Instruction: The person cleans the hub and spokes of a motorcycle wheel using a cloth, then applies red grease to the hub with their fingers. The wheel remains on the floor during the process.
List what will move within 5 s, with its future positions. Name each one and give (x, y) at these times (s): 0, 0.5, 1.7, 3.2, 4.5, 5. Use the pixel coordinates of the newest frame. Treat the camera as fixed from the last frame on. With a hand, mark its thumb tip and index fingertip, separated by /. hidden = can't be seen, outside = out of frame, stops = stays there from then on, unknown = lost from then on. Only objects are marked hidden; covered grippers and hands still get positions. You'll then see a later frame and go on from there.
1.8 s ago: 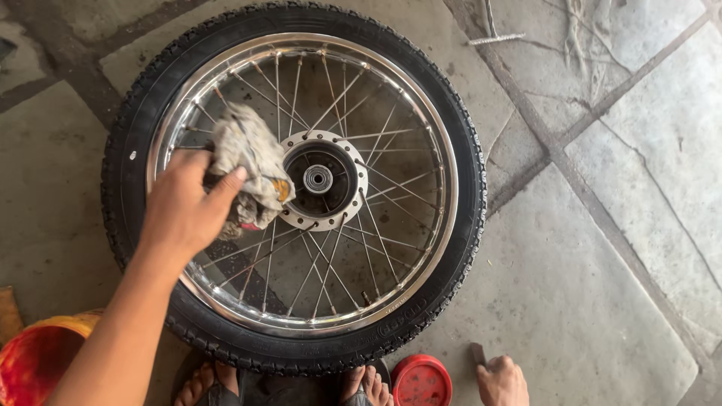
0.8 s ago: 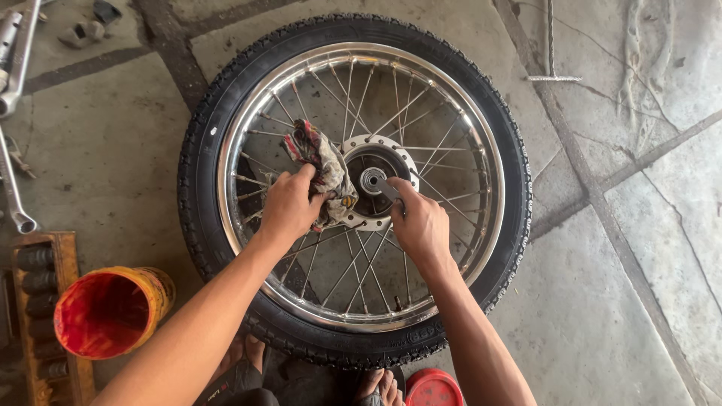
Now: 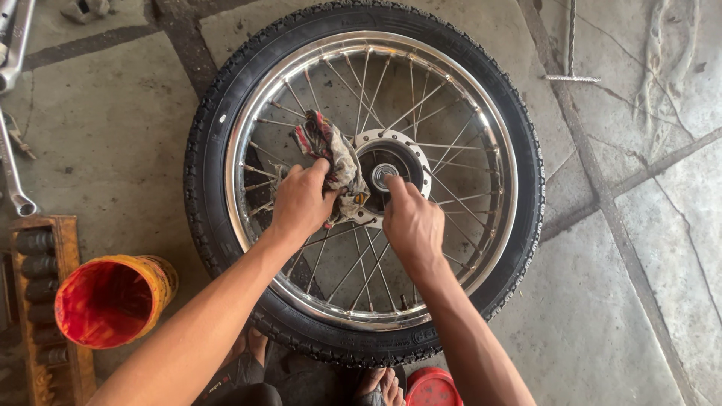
dirty patterned cloth rag: (336, 167) (338, 168) (303, 179) (370, 165) (367, 175) (364, 186)
small flat metal blade: (390, 180) (394, 180) (405, 183) (412, 246) (415, 249) (412, 253)
left hand: (336, 192)/(326, 174) (337, 194)/(329, 179) (302, 182)/(295, 164) (363, 183)/(371, 188) (366, 192)/(384, 181) (353, 188)/(382, 173)
right hand: (397, 198)/(391, 180) (406, 190)/(403, 175) (408, 201)/(412, 176) (415, 257)/(421, 237) (415, 263)/(423, 242) (414, 266)/(422, 246)

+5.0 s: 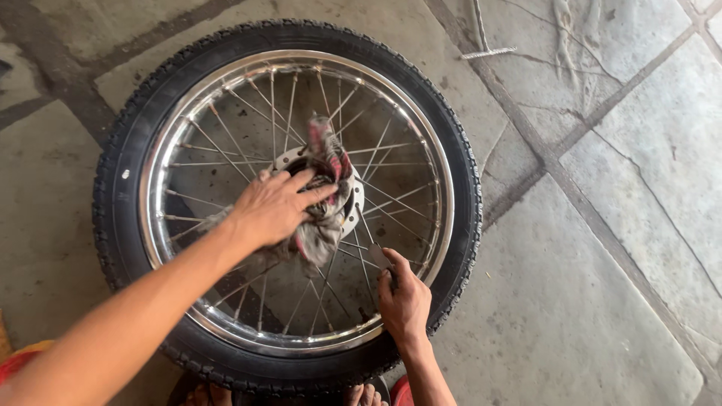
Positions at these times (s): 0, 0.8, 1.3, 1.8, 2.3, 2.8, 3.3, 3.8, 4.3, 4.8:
dirty patterned cloth rag: (317, 203) (334, 202) (326, 203) (325, 208) (312, 206) (328, 206) (340, 225) (360, 273) (353, 262) (254, 199)
small flat metal blade: (380, 258) (380, 256) (377, 256) (377, 255) (379, 255) (380, 254) (359, 276) hidden hidden hidden
left hand: (306, 207)/(332, 185) (337, 185)/(310, 175) (328, 188)/(317, 165) (329, 182)/(323, 164) (302, 186)/(312, 162) (324, 178)/(315, 170) (333, 256)/(346, 220) (354, 271)/(353, 268) (354, 260)/(350, 236) (247, 189)/(255, 188)
right hand: (385, 270)/(387, 249) (383, 264)/(385, 243) (381, 259)/(382, 237) (383, 262)/(384, 240) (382, 260)/(384, 239) (384, 263)/(386, 242) (360, 273)/(357, 255) (365, 299)/(360, 284) (371, 298)/(369, 284) (426, 314)/(424, 304)

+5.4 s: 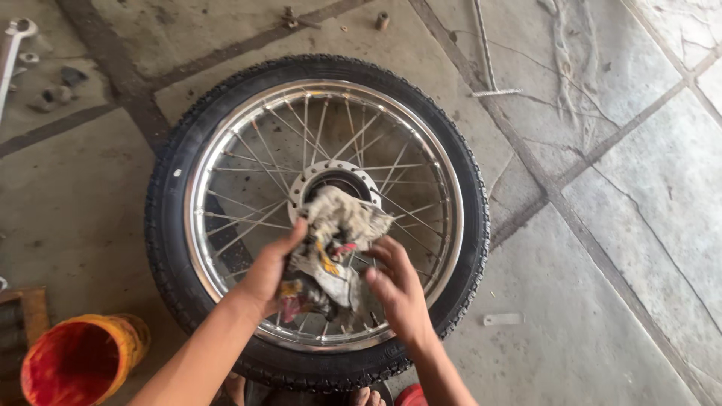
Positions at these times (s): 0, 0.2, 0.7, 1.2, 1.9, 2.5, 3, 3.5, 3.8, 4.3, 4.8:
dirty patterned cloth rag: (331, 250) (328, 238) (335, 219) (340, 192) (379, 136) (359, 174) (369, 180) (366, 177) (367, 180) stops
left hand: (299, 223)/(342, 237) (320, 207)/(329, 230) (360, 162)/(351, 187) (321, 174)/(325, 169) (277, 78)/(282, 49) (311, 203)/(307, 188) (313, 211)/(294, 167) (315, 216)/(296, 172) (315, 214)/(299, 172) (315, 215)/(298, 173) (315, 217)/(299, 178)
right hand: (370, 269)/(377, 236) (406, 216)/(399, 216) (430, 194)/(433, 185) (416, 182)/(415, 171) (549, 112)/(539, 105) (379, 247)/(378, 199) (336, 249)/(341, 200) (335, 242)/(363, 193) (336, 246)/(352, 203) (337, 235)/(355, 194) (333, 264)/(332, 216)

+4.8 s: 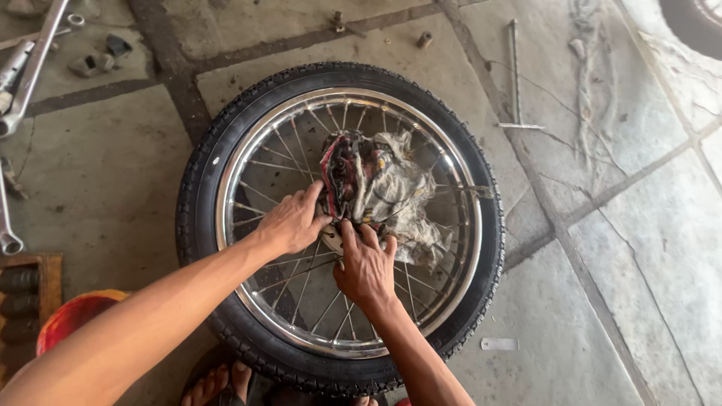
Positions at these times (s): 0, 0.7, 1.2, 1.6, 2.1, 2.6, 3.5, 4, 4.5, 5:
dirty patterned cloth rag: (379, 192) (380, 194) (379, 194) (378, 193) (377, 193) (376, 192) (377, 191) (434, 193) (414, 221) (376, 229)
left hand: (327, 218)/(316, 178) (325, 223)/(316, 183) (325, 220)/(316, 180) (326, 219)/(313, 181) (322, 219)/(311, 181) (324, 219)/(312, 182) (324, 219)/(313, 180) (326, 215)/(314, 153) (343, 190)/(323, 125) (332, 187)/(308, 129)
right hand: (340, 267)/(346, 220) (344, 260)/(367, 218) (339, 264)/(369, 220) (335, 255)/(370, 215) (336, 258)/(361, 214) (336, 245)/(370, 203) (339, 249)/(366, 200) (478, 214)/(463, 222) (439, 197)/(437, 182) (359, 217)/(355, 194)

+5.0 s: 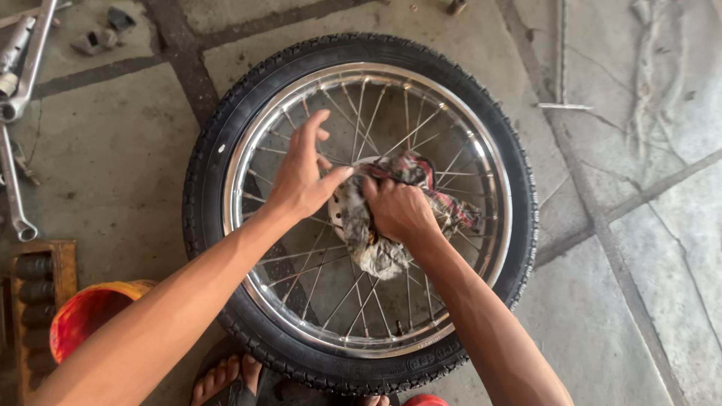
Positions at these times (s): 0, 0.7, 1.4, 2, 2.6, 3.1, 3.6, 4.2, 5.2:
dirty patterned cloth rag: (395, 217) (452, 321) (452, 323) (466, 328) (634, 372) (533, 348) stops
yellow tub of red grease: (97, 317) (97, 317) (97, 317) (97, 317) (97, 317) (97, 317) (261, 342) (405, 365) (418, 330)
left hand: (348, 173)/(323, 111) (364, 201)/(365, 200) (349, 191)/(347, 191) (354, 198)/(353, 188) (140, 276)/(69, 217) (166, 283)/(91, 235) unknown
right hand: (377, 203)/(373, 179) (496, 334)/(497, 325) (483, 325)/(482, 325) (505, 330)/(501, 324) (636, 373)/(656, 370) (598, 361)/(633, 358) (521, 334)/(544, 310) (430, 299)/(383, 298) (455, 298)/(428, 272)

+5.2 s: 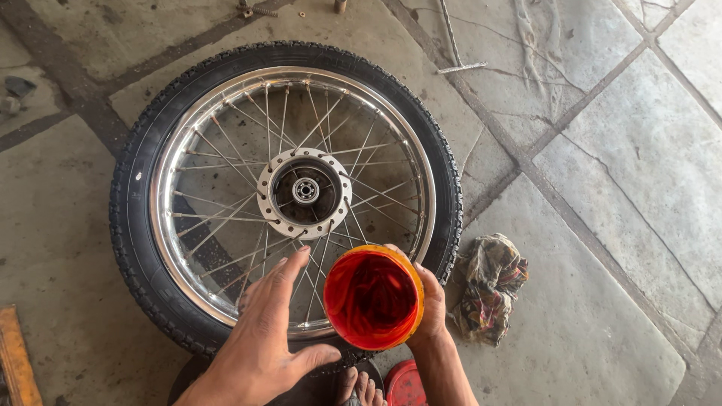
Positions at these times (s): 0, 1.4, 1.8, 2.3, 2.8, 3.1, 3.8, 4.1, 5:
yellow tub of red grease: (376, 297) (384, 302) (386, 305) (385, 305) (387, 304) (392, 302) (391, 301) (399, 302) (383, 299)
left hand: (336, 355)/(303, 246) (302, 196)/(303, 196) (296, 191)/(290, 193) (297, 192)/(289, 190) (297, 191)/(290, 193) (296, 192)/(291, 193) (303, 191)/(301, 192) (352, 330)/(354, 293) (378, 327)/(376, 323)
right hand: (416, 264)/(387, 249) (428, 263)/(401, 251) (430, 270)/(404, 257) (429, 270)/(403, 258) (432, 269)/(406, 256) (437, 269)/(410, 256) (438, 267)/(411, 254) (448, 273)/(422, 251) (435, 261)/(410, 245)

